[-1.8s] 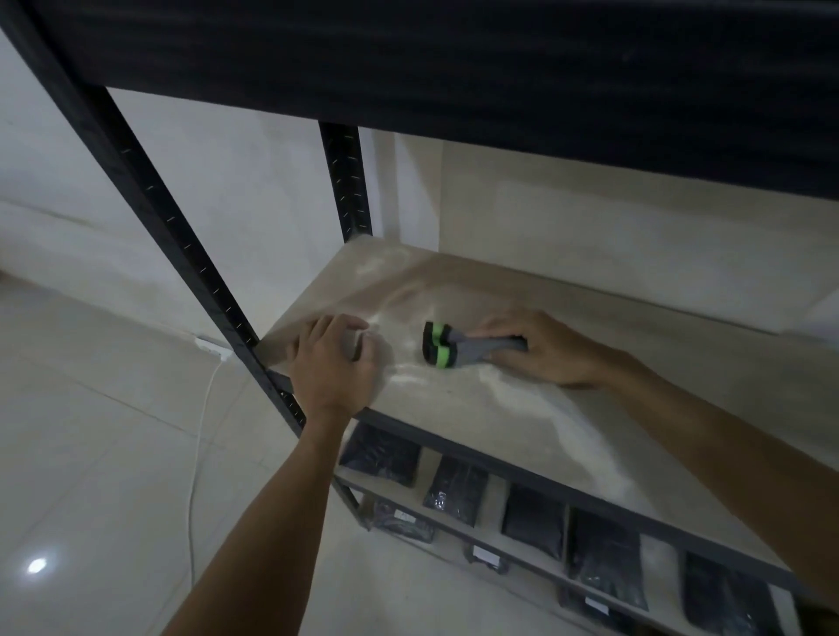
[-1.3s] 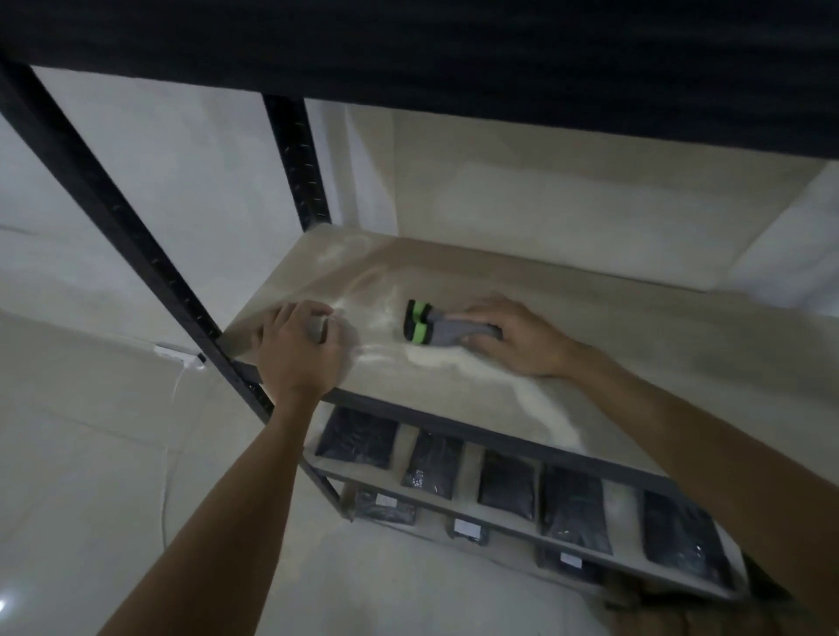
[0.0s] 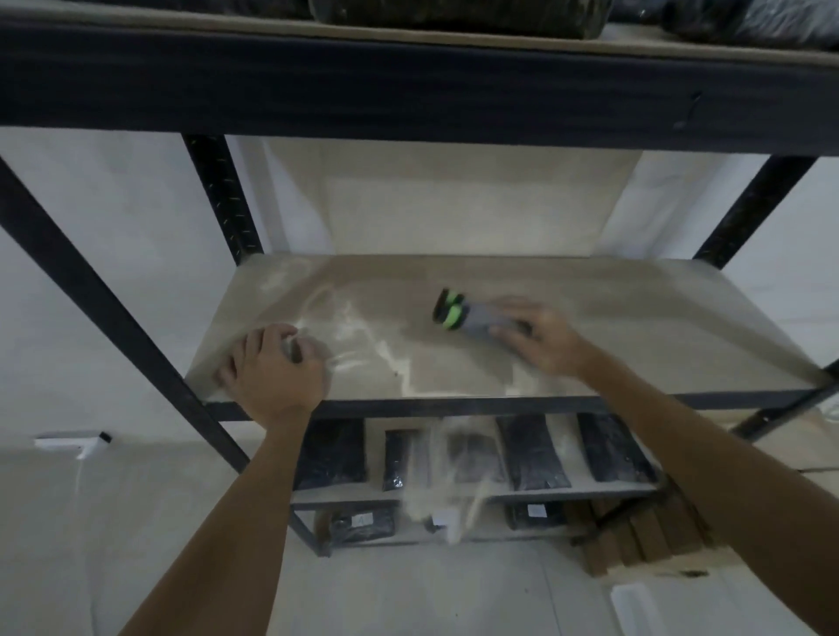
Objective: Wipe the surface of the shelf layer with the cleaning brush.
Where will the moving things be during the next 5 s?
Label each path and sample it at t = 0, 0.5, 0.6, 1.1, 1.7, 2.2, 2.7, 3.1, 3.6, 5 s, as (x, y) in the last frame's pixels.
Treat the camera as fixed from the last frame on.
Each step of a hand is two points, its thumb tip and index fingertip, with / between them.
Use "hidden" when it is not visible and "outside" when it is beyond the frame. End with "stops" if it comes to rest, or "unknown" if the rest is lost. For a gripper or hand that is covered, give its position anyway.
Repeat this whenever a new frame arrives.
gray rolled cleaning cloth (brush) with green and black end: (477, 317) (460, 382) (456, 376) (494, 351) (397, 411) (433, 293) (389, 293) (355, 299) (328, 278) (268, 248)
left hand: (298, 344)/(294, 340) (296, 345)/(293, 341) (298, 344)/(293, 342) (297, 343)/(294, 338) (220, 367)/(234, 383) (120, 305)/(166, 317) (121, 303)/(165, 349) (121, 302)/(164, 351) (122, 297)/(165, 351) (130, 300)/(168, 351)
right hand: (489, 323)/(481, 314) (476, 393)/(462, 371) (475, 389)/(462, 371) (510, 366)/(501, 342) (410, 422)/(404, 392) (443, 297)/(446, 287) (397, 298)/(401, 299) (365, 304)/(366, 299) (342, 284)/(337, 274) (285, 253)/(272, 240)

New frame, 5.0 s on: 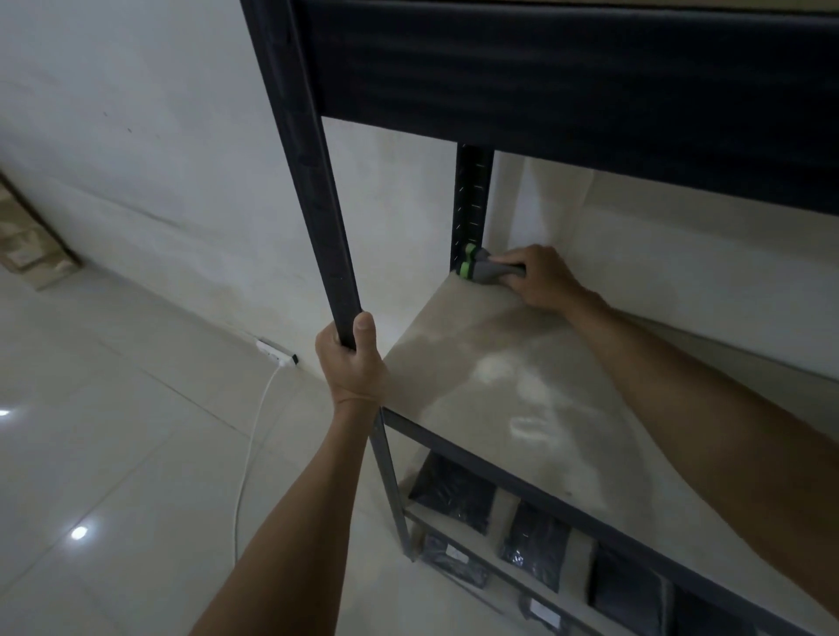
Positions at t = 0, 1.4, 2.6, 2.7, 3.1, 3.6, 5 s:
gray rolled cleaning cloth (brush) with green and black end: (488, 266) (486, 371) (595, 370) (571, 397) (573, 373) (494, 458) (436, 295)
right hand: (503, 276)/(494, 258) (506, 381)/(485, 356) (608, 387)/(592, 375) (593, 417)/(576, 392) (592, 395)/(580, 371) (521, 481)/(493, 441) (456, 297)/(438, 292)

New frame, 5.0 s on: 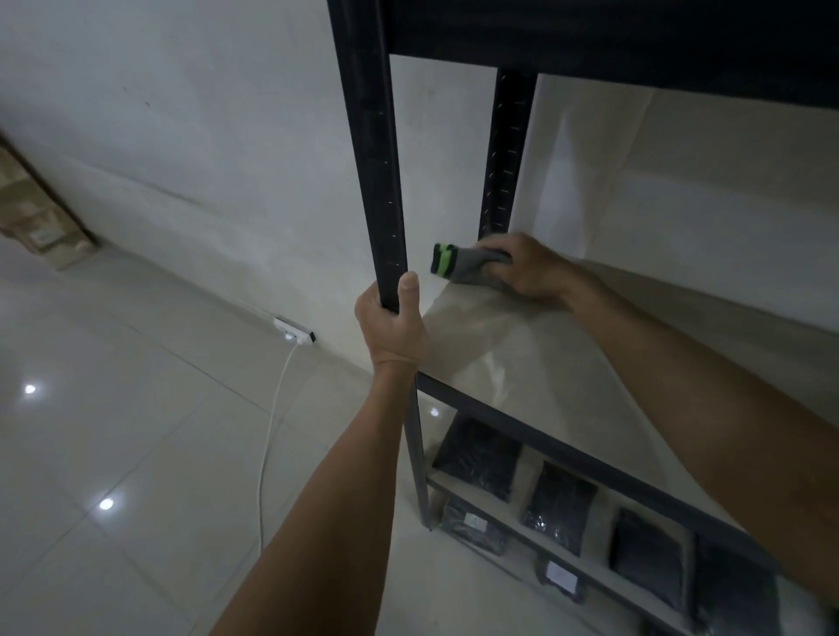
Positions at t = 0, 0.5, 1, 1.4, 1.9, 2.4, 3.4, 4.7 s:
gray rolled cleaning cloth (brush) with green and black end: (468, 262) (482, 281) (490, 315) (506, 313) (523, 308) (556, 320) (487, 238) (461, 340)
right hand: (488, 264)/(470, 260) (506, 286)/(487, 285) (513, 324)/(489, 322) (524, 326)/(501, 321) (538, 315)/(520, 306) (568, 346)/(556, 329) (513, 246)/(492, 231) (487, 343)/(467, 343)

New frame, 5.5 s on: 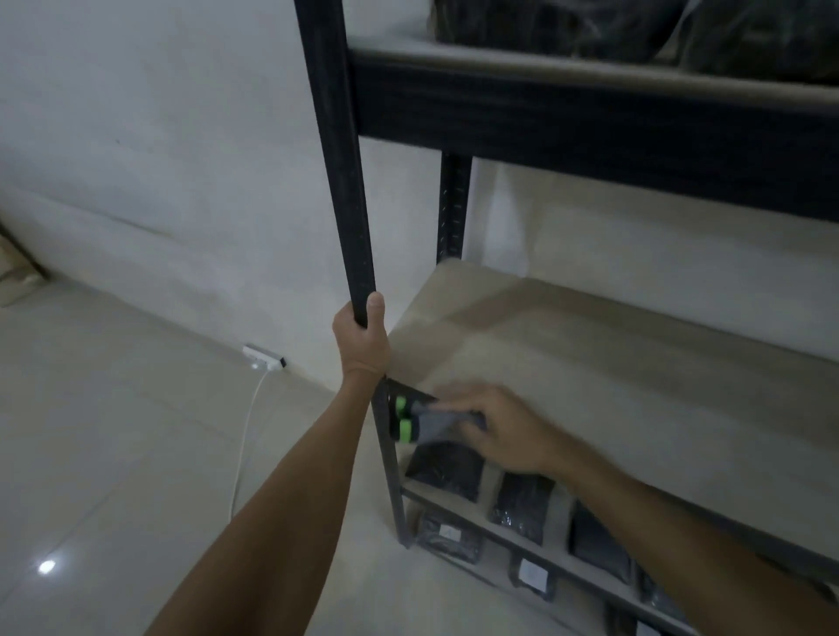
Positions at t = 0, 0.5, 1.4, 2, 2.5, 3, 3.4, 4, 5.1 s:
gray rolled cleaning cloth (brush) with green and black end: (434, 422) (485, 378) (509, 276) (480, 259) (552, 326) (567, 355) (547, 309) (575, 340) (579, 292)
left hand: (372, 283)/(377, 322) (457, 342)/(476, 369) (510, 278)/(504, 263) (479, 262)/(472, 245) (546, 324)/(558, 303) (564, 365)/(576, 338) (544, 317)/(549, 291) (566, 348)/(575, 321) (579, 302)/(582, 279)
right hand: (460, 418)/(431, 408) (501, 359)/(501, 362) (664, 431)/(667, 399) (664, 430)/(670, 397) (661, 430)/(670, 398) (662, 432)/(669, 399) (778, 478)/(781, 432) (774, 480)/(783, 436) (836, 496)/(831, 449)

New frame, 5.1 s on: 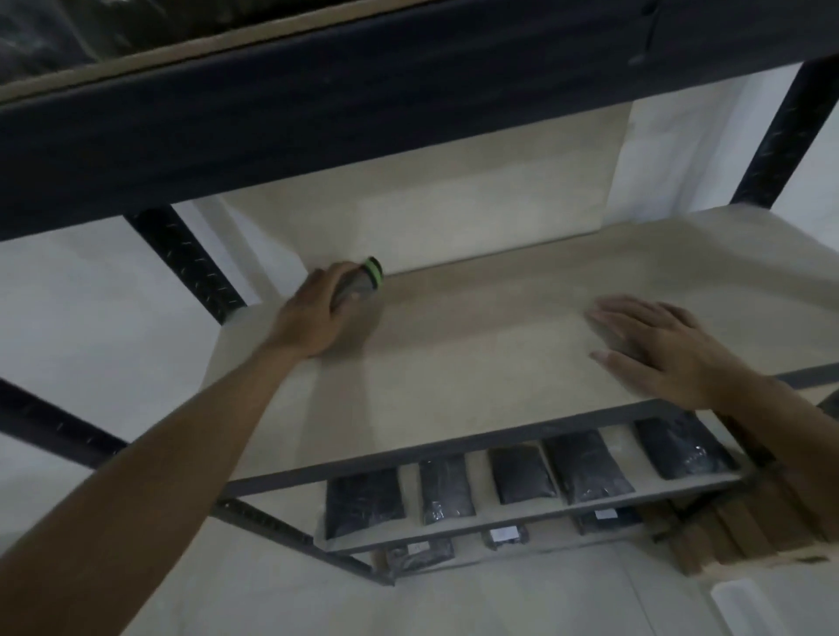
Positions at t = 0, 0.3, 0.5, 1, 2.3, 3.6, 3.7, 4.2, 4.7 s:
gray rolled cleaning cloth (brush) with green and black end: (355, 283) (362, 279) (433, 290) (441, 272) (533, 369) (465, 256) (465, 256) (512, 238) (544, 230)
left hand: (356, 294)/(354, 270) (365, 285)/(355, 273) (435, 303)/(426, 291) (441, 285)/(435, 272) (529, 379)/(533, 356) (467, 266)/(457, 255) (465, 268)/(454, 258) (510, 249)/(502, 238) (545, 243)/(539, 229)
right hand: (604, 350)/(592, 311) (622, 344)/(612, 304) (623, 343)/(613, 305) (624, 343)/(612, 304) (624, 343)/(613, 305) (736, 305)/(718, 276) stops

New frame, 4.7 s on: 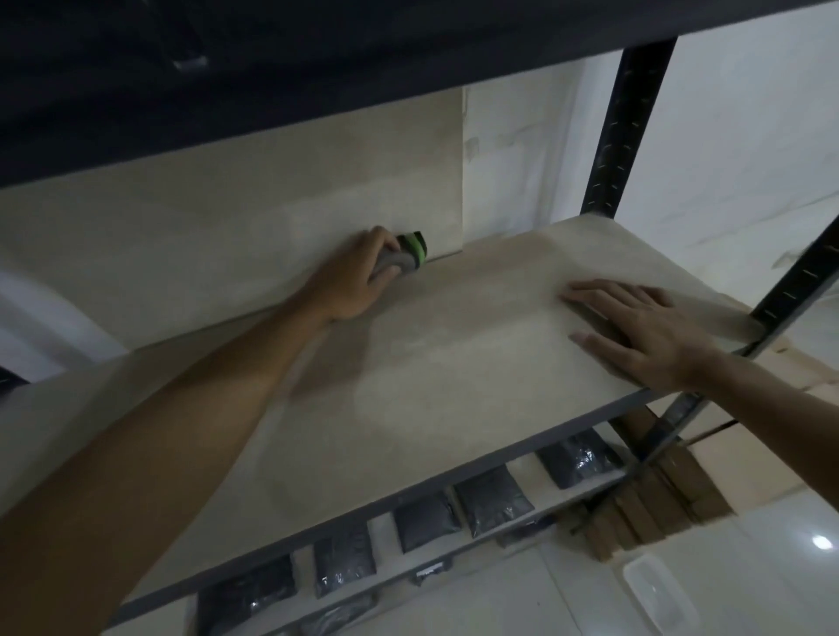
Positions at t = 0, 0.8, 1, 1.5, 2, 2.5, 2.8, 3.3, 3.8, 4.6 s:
gray rolled cleaning cloth (brush) with green and black end: (396, 257) (427, 288) (476, 365) (464, 349) (450, 349) (433, 321) (527, 442) (532, 417) (447, 316) (514, 308)
left hand: (397, 271)/(392, 255) (428, 305)/(419, 289) (477, 383)/(475, 363) (463, 365)/(455, 348) (450, 365)/(441, 347) (430, 336)/(423, 316) (524, 452)/(528, 434) (533, 432)/(522, 414) (457, 328)/(439, 305) (516, 315)/(510, 300)
right hand: (582, 331)/(566, 295) (584, 330)/(570, 293) (587, 331)/(571, 296) (586, 330)/(570, 296) (588, 330)/(571, 295) (587, 331)/(572, 295) (592, 336)/(574, 298) (592, 335)/(578, 298) (731, 259)/(719, 254) (618, 307)/(606, 291)

